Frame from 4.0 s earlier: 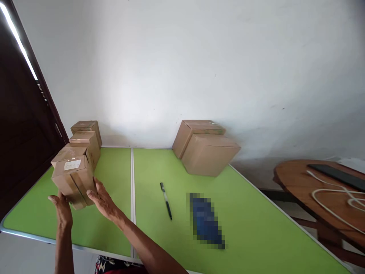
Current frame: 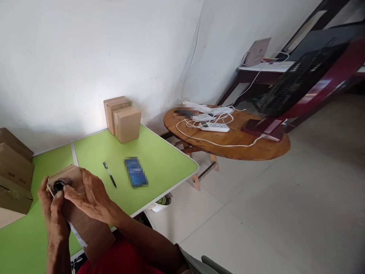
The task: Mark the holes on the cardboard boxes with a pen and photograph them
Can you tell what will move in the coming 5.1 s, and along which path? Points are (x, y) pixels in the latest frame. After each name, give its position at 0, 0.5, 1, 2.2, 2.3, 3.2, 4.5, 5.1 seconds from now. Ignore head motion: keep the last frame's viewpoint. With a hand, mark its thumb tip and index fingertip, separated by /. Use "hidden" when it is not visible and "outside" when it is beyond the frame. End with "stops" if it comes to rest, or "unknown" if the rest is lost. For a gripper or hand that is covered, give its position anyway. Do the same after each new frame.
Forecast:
long cardboard box with white label: (83, 215) (86, 215) (85, 211) (92, 201) (92, 201) (91, 200) (86, 196) (84, 201)
black and silver pen: (109, 174) (109, 174) (108, 171) (100, 171) (99, 172) (108, 154) (104, 178) (104, 178)
smartphone: (136, 172) (136, 172) (136, 172) (136, 172) (136, 172) (136, 172) (133, 170) (86, 189)
left hand: (61, 188)/(49, 177) (67, 185)/(51, 173) (77, 199)/(60, 179) (91, 196)/(71, 176) (90, 197)/(70, 177) (89, 197)/(68, 178) (85, 195)/(65, 178) (84, 199)/(67, 181)
right hand: (60, 190)/(65, 177) (65, 185)/(69, 174) (108, 179)/(109, 178) (80, 175)/(78, 175) (79, 177)/(78, 177) (96, 152)/(95, 154) (129, 181)/(138, 172) (94, 199)/(90, 184)

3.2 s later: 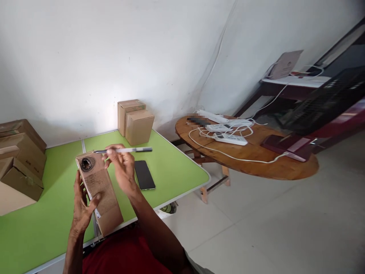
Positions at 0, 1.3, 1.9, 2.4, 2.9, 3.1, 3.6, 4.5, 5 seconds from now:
long cardboard box with white label: (100, 193) (95, 189) (93, 194) (95, 199) (96, 204) (94, 199) (93, 193) (93, 191) (88, 191)
black and silver pen: (124, 151) (114, 176) stops
smartphone: (144, 175) (141, 171) (107, 179) (85, 193) (100, 186) (109, 182) (130, 168) (131, 175) (132, 178)
right hand: (112, 148)/(110, 150) (135, 182)/(145, 174) (109, 190)/(102, 177) (85, 215)/(79, 186) (98, 207)/(92, 187) (106, 203)/(99, 181) (127, 167)/(126, 171) (129, 178)/(130, 172) (102, 172)/(94, 162)

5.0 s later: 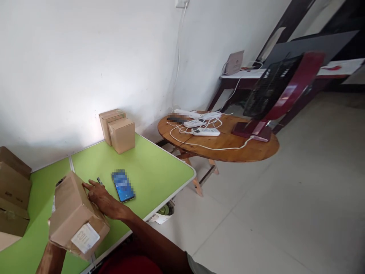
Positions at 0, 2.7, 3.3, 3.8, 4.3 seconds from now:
long cardboard box with white label: (77, 215) (130, 142) stops
cardboard box with torn corner: (11, 225) (11, 237) (45, 221) (69, 213) (82, 196)
left hand: (57, 224)/(71, 213) outside/(3, 259) (38, 246)/(46, 236) (69, 237)/(62, 227) (62, 224)/(57, 210)
right hand: (87, 193)/(81, 182) (28, 245)/(38, 215) (65, 225)/(70, 197) (88, 216)/(89, 188) (97, 198)/(94, 191)

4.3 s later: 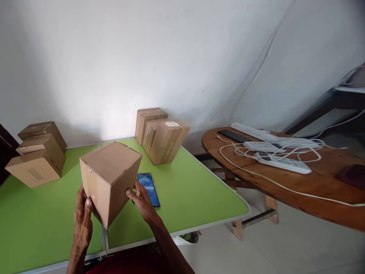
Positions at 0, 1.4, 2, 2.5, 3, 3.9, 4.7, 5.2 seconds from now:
cardboard box with torn corner: (109, 181) (98, 187) (100, 183) (92, 184) (102, 185) (102, 191) (100, 192) (103, 194)
left hand: (88, 198)/(84, 184) (81, 191)/(80, 187) (86, 204)/(91, 207) (65, 181)/(80, 179) (86, 184)/(87, 172) (98, 179)/(93, 169) (102, 173)/(92, 163) (107, 172)/(100, 169)
right hand: (124, 189)/(120, 180) (132, 181)/(117, 181) (105, 186)/(109, 168) (110, 173)/(110, 167) (115, 171)/(110, 157) (130, 189)/(126, 187) (109, 169)/(106, 164) (127, 167)/(123, 169)

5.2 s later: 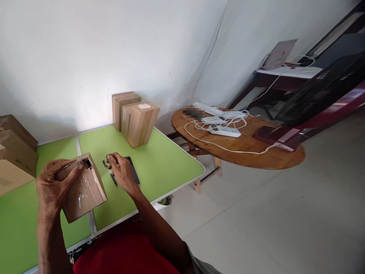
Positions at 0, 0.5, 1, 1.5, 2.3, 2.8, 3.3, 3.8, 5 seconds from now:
black and silver pen: (111, 174) (106, 170) (112, 164) (105, 166) (121, 145) (103, 169) (105, 172) stops
smartphone: (132, 170) (132, 170) (132, 170) (132, 170) (132, 170) (132, 170) (126, 171) (131, 183) (103, 192)
left hand: (82, 165)/(75, 163) (80, 166)/(75, 164) (70, 167)/(75, 166) (70, 168)/(74, 165) (67, 168)/(71, 165) (67, 167)/(70, 164) (67, 168)/(71, 165) (69, 168)/(72, 165) (68, 171)/(72, 168)
right hand: (105, 157)/(102, 159) (108, 176)/(108, 179) (107, 160)/(104, 163) (92, 165)/(90, 165) (104, 151)/(105, 155) (106, 175)/(105, 172) (121, 180)/(130, 169) (129, 180)/(125, 175) (99, 203)/(94, 175)

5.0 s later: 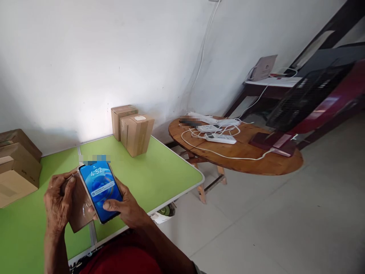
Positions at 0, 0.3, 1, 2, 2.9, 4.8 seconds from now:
cardboard box with torn corner: (82, 199) (85, 197) (86, 195) (100, 166) (153, 144) (151, 149)
printed cardboard box with round hole: (16, 182) (16, 182) (16, 182) (16, 182) hidden (62, 181)
smartphone: (102, 190) (118, 166) (115, 169) (117, 171) stops
left hand: (72, 178)/(75, 176) (72, 177)/(75, 174) (73, 179)/(75, 175) (83, 188)/(78, 182) (147, 163)/(142, 159) (40, 206)/(48, 197)
right hand: (100, 206)/(95, 182) (115, 164)/(117, 163) (115, 168)/(117, 167) (105, 178)/(104, 159) (160, 156)/(156, 149) (92, 166)/(84, 170)

